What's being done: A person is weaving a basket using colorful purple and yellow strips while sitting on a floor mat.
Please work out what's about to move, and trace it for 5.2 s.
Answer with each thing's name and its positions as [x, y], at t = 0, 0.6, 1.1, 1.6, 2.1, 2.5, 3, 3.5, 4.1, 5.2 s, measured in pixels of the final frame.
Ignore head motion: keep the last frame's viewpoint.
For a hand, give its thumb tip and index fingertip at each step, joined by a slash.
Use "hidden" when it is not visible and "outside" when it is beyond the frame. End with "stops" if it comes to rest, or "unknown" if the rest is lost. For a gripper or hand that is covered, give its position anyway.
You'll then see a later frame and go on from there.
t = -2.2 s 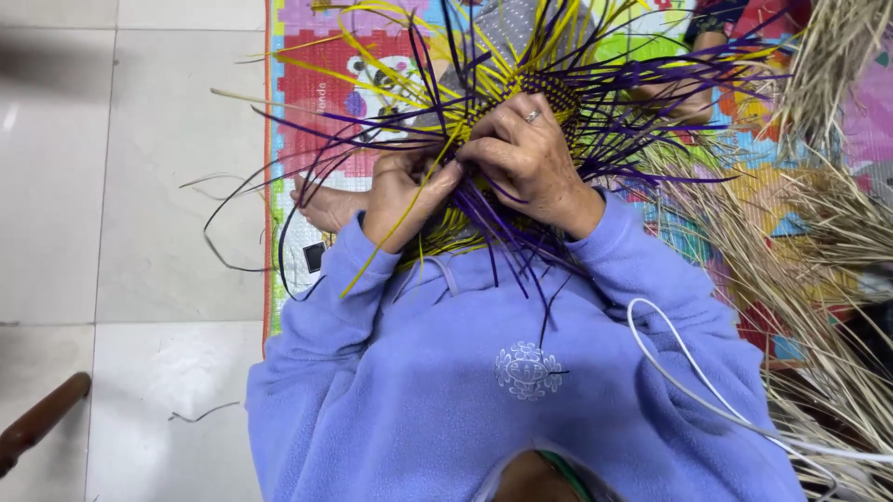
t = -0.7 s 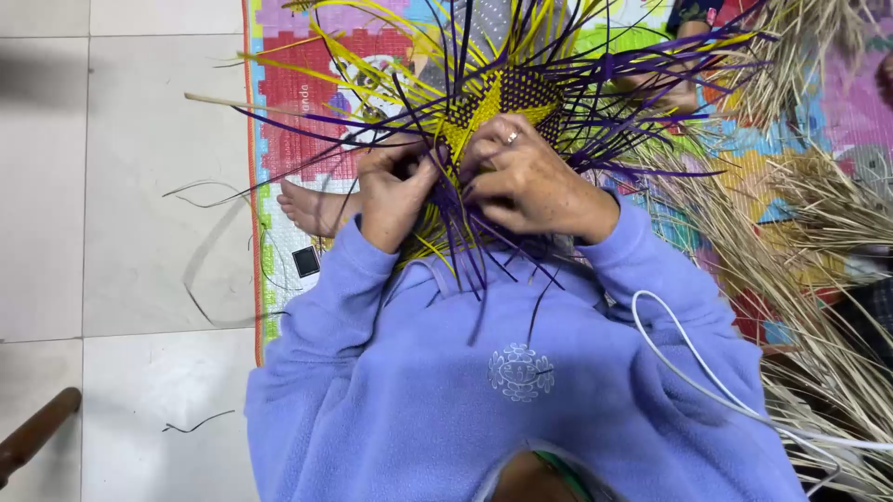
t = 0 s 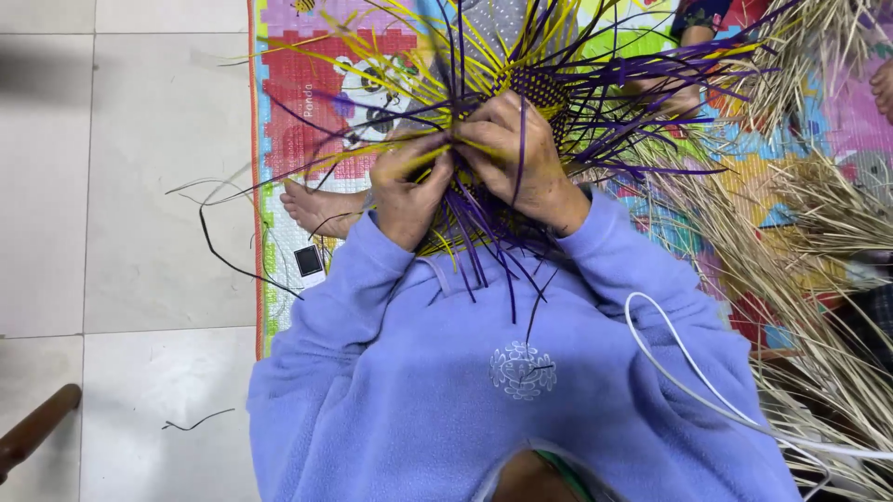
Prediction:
left hand: [444, 155]/[442, 143] [429, 152]/[409, 167] [459, 154]/[444, 152] [420, 157]/[416, 153] [423, 154]/[430, 140] [429, 155]/[428, 160] [427, 157]/[438, 151] [430, 154]/[436, 156] [437, 147]/[429, 143] [439, 150]/[430, 157]
right hand: [457, 148]/[455, 135] [408, 230]/[404, 229] [407, 235]/[396, 231] [473, 162]/[461, 141] [463, 169]/[453, 143] [450, 146]/[457, 135] [455, 143]/[463, 136] [450, 155]/[453, 146] [455, 140]/[455, 134] [457, 137]/[461, 127]

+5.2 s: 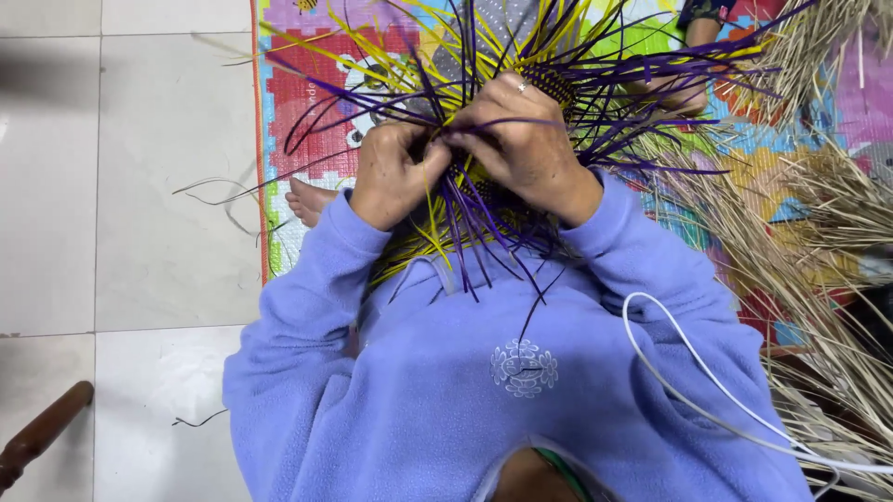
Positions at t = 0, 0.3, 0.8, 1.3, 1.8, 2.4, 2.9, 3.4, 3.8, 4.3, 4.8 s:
left hand: [439, 148]/[430, 155] [447, 151]/[447, 135] [434, 149]/[437, 149] [445, 140]/[440, 138] [443, 140]/[444, 129] [455, 139]/[443, 132] [450, 141]/[438, 129] [450, 139]/[443, 121] [444, 129]/[437, 146] [418, 143]/[431, 133] [429, 144]/[434, 142]
right hand: [455, 135]/[459, 125] [460, 136]/[455, 124] [458, 152]/[456, 154] [463, 134]/[460, 125] [466, 151]/[470, 135] [512, 299]/[511, 295] [474, 132]/[470, 121] [470, 133]/[473, 119] [424, 202]/[408, 192] [479, 137]/[471, 116] [474, 156]/[466, 124]

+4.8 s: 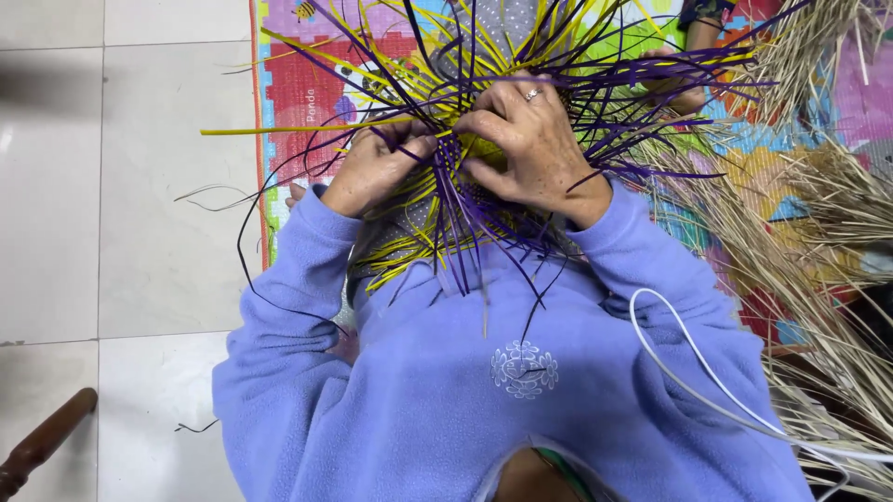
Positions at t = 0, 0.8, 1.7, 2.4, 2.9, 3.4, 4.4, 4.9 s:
left hand: [425, 145]/[430, 143] [430, 151]/[430, 152] [425, 144]/[435, 140] [428, 155]/[430, 142] [431, 146]/[435, 147] [435, 151]/[430, 149] [435, 146]/[435, 133] [445, 147]/[445, 138]
right hand: [470, 157]/[461, 124] [445, 135]/[450, 121] [452, 147]/[448, 139] [452, 143]/[454, 130] [447, 149]/[441, 154] [446, 134]/[451, 131] [469, 153]/[453, 139] [459, 137]/[466, 125]

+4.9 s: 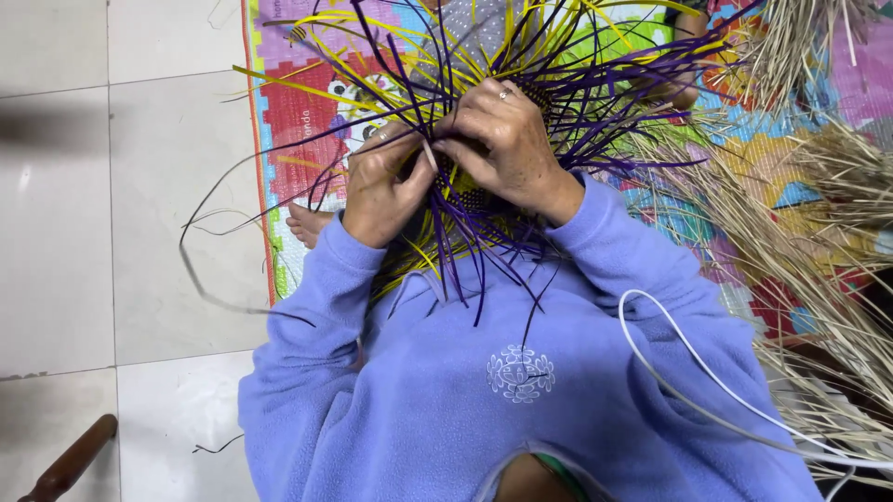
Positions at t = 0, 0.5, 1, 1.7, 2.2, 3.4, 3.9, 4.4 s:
left hand: [426, 157]/[427, 147] [434, 148]/[429, 157] [426, 150]/[421, 129] [428, 152]/[421, 151] [415, 151]/[402, 150] [422, 149]/[409, 156] stops
right hand: [439, 146]/[444, 134] [445, 164]/[445, 168] [441, 136]/[445, 128] [448, 189]/[463, 183] [449, 173]/[458, 191] [462, 161]/[467, 187] stops

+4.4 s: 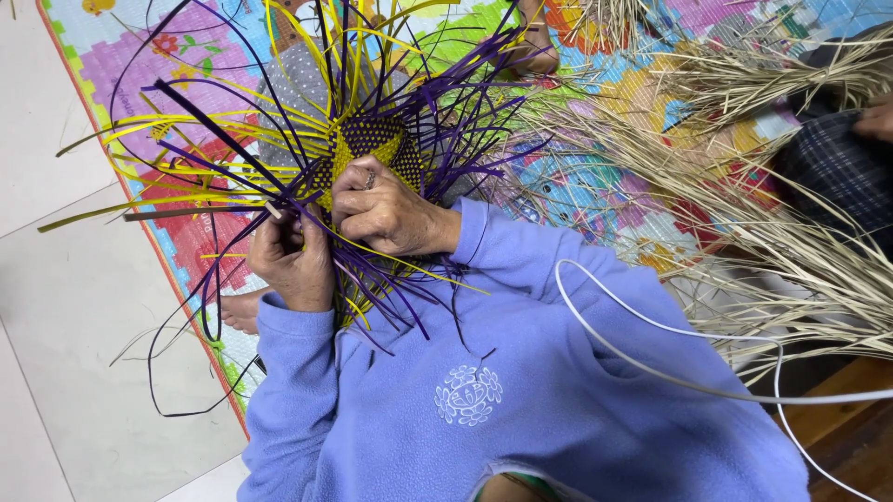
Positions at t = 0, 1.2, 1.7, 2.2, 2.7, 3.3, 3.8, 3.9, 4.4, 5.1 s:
purple and yellow woven basket: [363, 181] [362, 181] [366, 181] [369, 185] [367, 194] [370, 185] [375, 188] [374, 187] [374, 193] [375, 197]
left hand: [307, 207]/[300, 223] [304, 209]/[298, 221] [301, 209]/[297, 216] [321, 206]/[307, 207] [323, 207]/[315, 201] [310, 213]/[312, 210] [313, 219]/[311, 221] [303, 224]/[302, 222] [298, 227]/[306, 226] [320, 225]/[320, 228]
right hand: [342, 217]/[356, 238] [339, 217]/[353, 238] [340, 219]/[357, 239] [346, 212]/[329, 218] [318, 207]/[301, 196] [325, 277]/[317, 272] [334, 373]/[316, 359] [336, 314]/[326, 300] [343, 219]/[314, 202] [321, 212]/[316, 203]

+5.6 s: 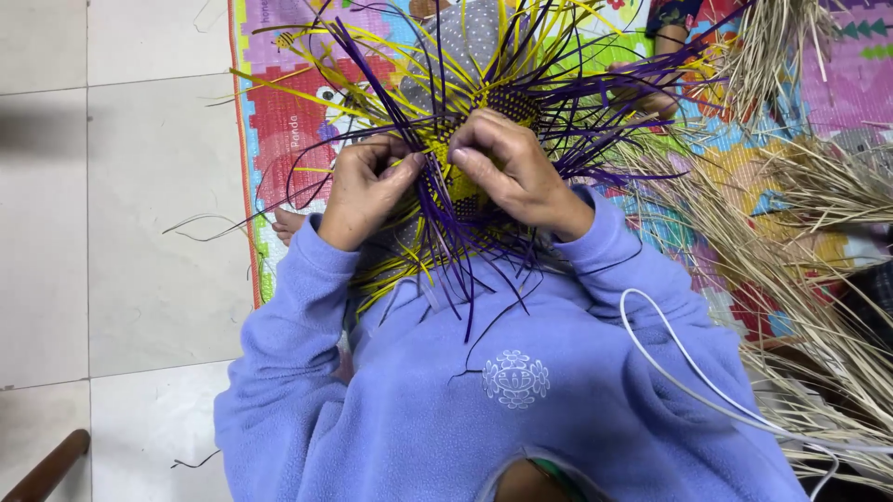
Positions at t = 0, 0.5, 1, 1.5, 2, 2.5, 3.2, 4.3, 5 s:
left hand: [415, 165]/[415, 166] [410, 161]/[414, 166] [409, 167]/[412, 166] [410, 160]/[417, 165] [412, 159]/[406, 159] [417, 159]/[414, 166] [413, 157]/[412, 170] [434, 155]/[417, 142] [426, 148]/[420, 148]
right hand: [456, 155]/[452, 155] [440, 170]/[434, 147] [422, 146]/[430, 142] [431, 161]/[429, 160] [431, 145]/[436, 136] [433, 141]/[426, 133] [438, 166]/[432, 164] [446, 140]/[434, 137] [443, 135]/[444, 131]

